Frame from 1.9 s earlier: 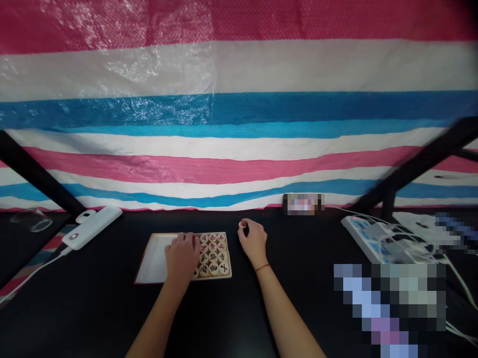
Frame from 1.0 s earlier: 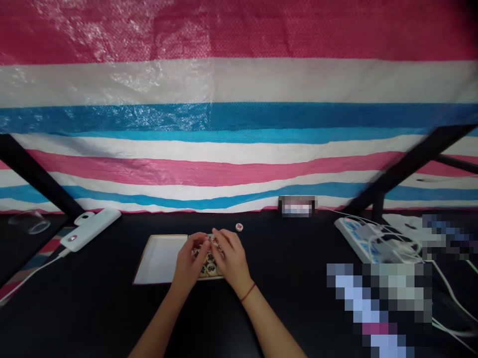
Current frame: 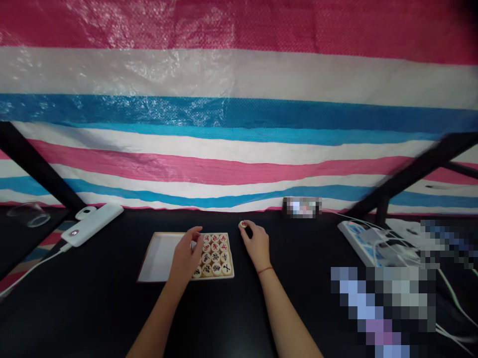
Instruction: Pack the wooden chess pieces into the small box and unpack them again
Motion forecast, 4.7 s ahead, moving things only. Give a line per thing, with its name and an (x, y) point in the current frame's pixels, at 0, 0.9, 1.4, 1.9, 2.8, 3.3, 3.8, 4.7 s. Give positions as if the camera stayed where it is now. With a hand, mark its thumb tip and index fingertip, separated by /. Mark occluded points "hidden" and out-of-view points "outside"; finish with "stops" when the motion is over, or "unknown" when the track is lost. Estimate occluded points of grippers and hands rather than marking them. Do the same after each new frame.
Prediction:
round wooden chess piece: hidden hidden hidden hidden (219, 240) (252, 226) (250, 224) hidden
round wooden chess piece: hidden hidden hidden hidden hidden (204, 234) (217, 244) (249, 225)
left hand: (201, 237)/(201, 229) (199, 236)/(200, 229) (201, 238)/(200, 243) (206, 237)/(201, 240) (217, 240)/(216, 237) (202, 231)/(205, 228) (216, 247)/(221, 233) (221, 236)/(225, 226)
right hand: (243, 227)/(242, 223) (243, 228)/(240, 222) (234, 233)/(232, 227) (223, 239)/(223, 235) (217, 246)/(216, 235) (253, 229)/(253, 223) (223, 244)/(223, 234) (250, 227)/(248, 223)

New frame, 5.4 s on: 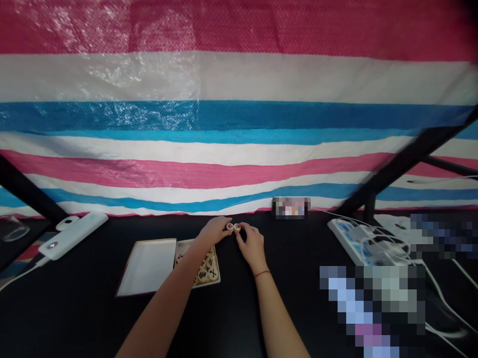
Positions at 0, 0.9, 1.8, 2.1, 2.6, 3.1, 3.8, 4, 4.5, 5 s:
round wooden chess piece: hidden hidden hidden (205, 239) (189, 237) (192, 240) (245, 230) stops
left hand: (231, 232)/(234, 221) (213, 223)/(214, 218) (203, 242)/(200, 245) (206, 240)/(204, 237) (192, 238)/(189, 234) (197, 241)/(193, 231) (207, 251)/(212, 236) (206, 252)/(212, 241) (204, 250)/(210, 243) (204, 251)/(210, 245)
right hand: (238, 231)/(237, 226) (235, 235)/(232, 228) (219, 240)/(211, 242) (209, 249)/(209, 234) (248, 233)/(250, 228) (245, 233)/(248, 227) stops

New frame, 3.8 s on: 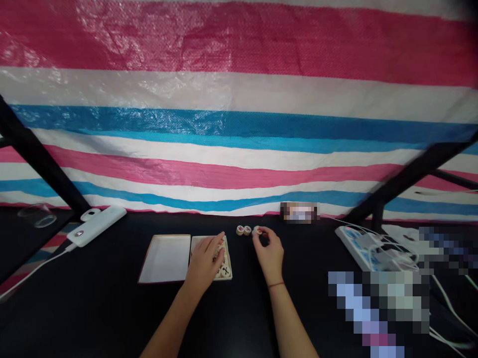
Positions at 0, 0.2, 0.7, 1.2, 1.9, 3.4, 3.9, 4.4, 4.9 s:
round wooden chess piece: hidden hidden hidden hidden hidden (201, 230) (220, 239) (240, 232) (262, 233)
left hand: (221, 248)/(226, 234) (220, 248)/(226, 238) (218, 247)/(223, 240) (217, 247)/(223, 242) (219, 242)/(216, 243) (201, 230)/(199, 225) (219, 243)/(219, 236) (220, 245)/(224, 235) unknown
right hand: (256, 233)/(257, 229) (258, 235)/(257, 232) (254, 235)/(254, 231) (254, 235)/(255, 232) (224, 241)/(223, 241) (263, 235)/(265, 232) (233, 247)/(226, 237) (243, 238)/(242, 232) (262, 236)/(262, 233)

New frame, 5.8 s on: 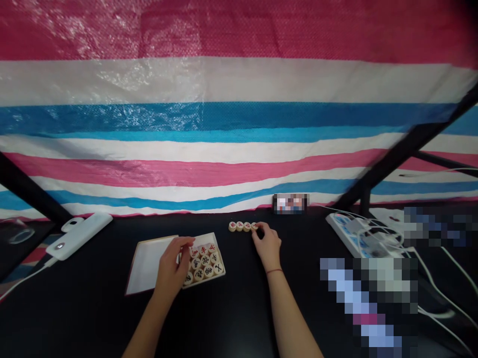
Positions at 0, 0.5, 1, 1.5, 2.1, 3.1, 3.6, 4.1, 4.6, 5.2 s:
round wooden chess piece: hidden hidden hidden hidden hidden (188, 241) (192, 245) (214, 243) (232, 236) (232, 236)
left hand: (187, 247)/(194, 242) (189, 248)/(197, 242) (188, 250)/(193, 247) (187, 250)/(190, 252) (187, 253)/(191, 252) (194, 241)/(190, 234) (200, 246)/(197, 236) (207, 256)/(209, 237) (197, 250)/(202, 241) (195, 249)/(201, 243)
right hand: (254, 231)/(255, 227) (256, 230)/(256, 224) (218, 243)/(213, 245) (218, 246)/(211, 244) (218, 247)/(212, 244) (231, 239)/(228, 232) (231, 238)/(228, 236) (218, 245)/(217, 238) (234, 239)/(232, 238) (234, 241)/(232, 238)

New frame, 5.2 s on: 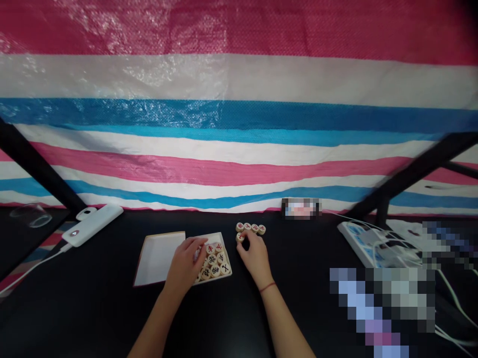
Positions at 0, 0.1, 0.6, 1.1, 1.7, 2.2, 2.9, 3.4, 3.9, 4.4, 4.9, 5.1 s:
round wooden chess piece: hidden hidden hidden hidden (203, 242) (202, 239) (206, 243) (218, 250) (250, 237) stops
left hand: (203, 246)/(208, 241) (203, 246)/(208, 240) (200, 245)/(205, 240) (200, 250)/(201, 250) (204, 246)/(203, 240) (206, 243)/(204, 235) (210, 247)/(208, 235) (214, 257)/(220, 242) (212, 251)/(218, 247) stops
right hand: (242, 241)/(239, 239) (241, 241)/(239, 239) (242, 239)/(240, 237) (221, 245)/(220, 238) (219, 250)/(219, 237) (244, 238)/(242, 229) (250, 237)/(248, 236) (218, 256)/(214, 248) (253, 239)/(251, 237) stops

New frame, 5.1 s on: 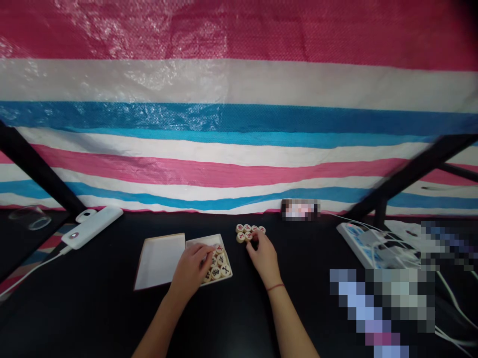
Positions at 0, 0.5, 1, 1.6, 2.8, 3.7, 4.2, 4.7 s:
round wooden chess piece: hidden hidden hidden hidden hidden (224, 254) (259, 239) (256, 237)
left hand: (211, 253)/(217, 250) (211, 253)/(217, 250) (209, 246)/(211, 245) (211, 250)/(210, 252) (212, 248)/(215, 243) (219, 260)/(227, 242) (212, 250)/(218, 246) (212, 250)/(217, 248)
right hand: (251, 241)/(249, 237) (242, 239)/(245, 228) (230, 242)/(225, 245) (223, 249)/(222, 250) (262, 241)/(262, 234) (224, 258)/(221, 248) (259, 240)/(262, 235) (256, 242)/(257, 239)

